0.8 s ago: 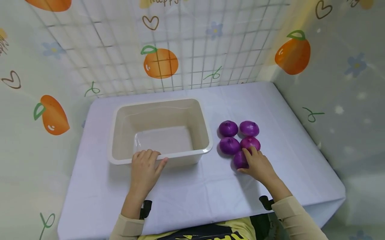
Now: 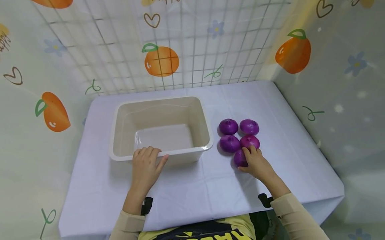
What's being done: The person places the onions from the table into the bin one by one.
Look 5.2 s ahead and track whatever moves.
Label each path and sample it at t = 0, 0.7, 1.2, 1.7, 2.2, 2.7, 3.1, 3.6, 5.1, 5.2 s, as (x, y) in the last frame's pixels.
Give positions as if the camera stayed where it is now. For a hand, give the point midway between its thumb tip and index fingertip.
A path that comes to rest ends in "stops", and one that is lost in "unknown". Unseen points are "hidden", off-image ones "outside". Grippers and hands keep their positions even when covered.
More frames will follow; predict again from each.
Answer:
purple onion: (243, 157) (246, 151) (240, 135) (218, 122) (190, 114) (162, 110) (149, 111) (140, 115) (137, 130) (137, 131)
left hand: (178, 153) (178, 152) (178, 152) (176, 151) (176, 150) (174, 149) (173, 149) (171, 149) stops
right hand: (251, 157) (254, 150) (248, 135) (226, 122) (199, 113) (172, 108) (160, 109) (151, 113) (147, 126) (147, 127)

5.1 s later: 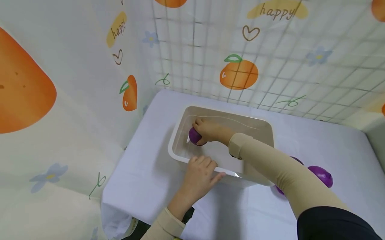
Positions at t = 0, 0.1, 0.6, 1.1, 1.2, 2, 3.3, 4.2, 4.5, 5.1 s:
left hand: (230, 170) (230, 170) (230, 170) (230, 170) (231, 170) (230, 170) (236, 173) stops
right hand: (207, 135) (206, 135) (205, 137) (204, 138) (204, 139) (203, 139) (228, 133) (270, 134) (290, 135) (308, 142)

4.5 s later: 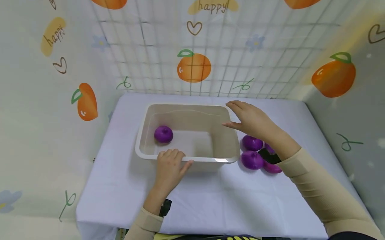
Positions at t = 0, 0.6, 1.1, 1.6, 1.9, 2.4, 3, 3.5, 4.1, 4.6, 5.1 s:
purple onion: (252, 160) (252, 160) (252, 160) (252, 160) (252, 160) (252, 160) (252, 160) (252, 160) (254, 158) (257, 154) (259, 146)
right hand: (236, 115) (252, 119) (260, 131) (262, 143) (261, 148) (261, 155) (259, 157) (261, 158) (263, 157) (266, 152) (269, 146)

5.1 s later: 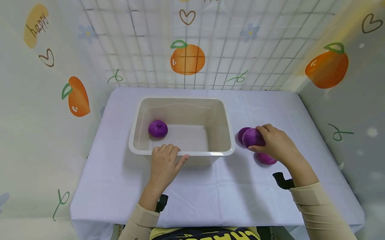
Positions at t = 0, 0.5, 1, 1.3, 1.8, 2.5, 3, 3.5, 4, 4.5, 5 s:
purple onion: (253, 139) (254, 131) (246, 124) (239, 120) (220, 110) (197, 109) (185, 111) (177, 115) (173, 117) (172, 121) (172, 126)
right hand: (262, 139) (264, 131) (256, 124) (249, 120) (232, 111) (210, 108) (198, 110) (190, 115) (186, 117) (185, 121) (184, 126)

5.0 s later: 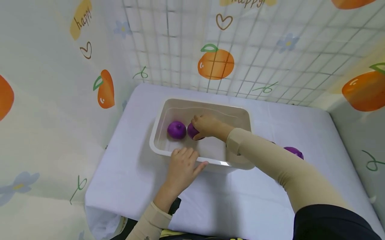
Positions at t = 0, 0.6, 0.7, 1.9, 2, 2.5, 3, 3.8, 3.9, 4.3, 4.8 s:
right hand: (206, 131) (204, 134) (204, 134) (205, 135) (205, 134) (206, 135) (208, 132) (227, 117) (233, 116) (253, 113) (282, 127)

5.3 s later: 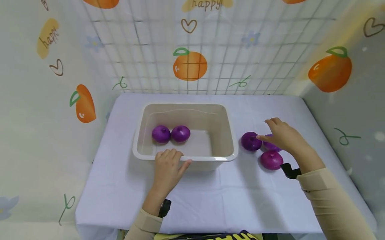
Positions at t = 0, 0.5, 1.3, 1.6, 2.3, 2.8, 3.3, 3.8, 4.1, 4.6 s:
reddish-purple onion: (271, 160) (271, 160) (271, 161) (271, 161) (271, 162) (272, 163) (276, 157) (277, 144) (275, 131) (260, 115)
right hand: (269, 130) (276, 141) (279, 155) (279, 156) (277, 158) (278, 158) (282, 153) (283, 140) (282, 128) (267, 113)

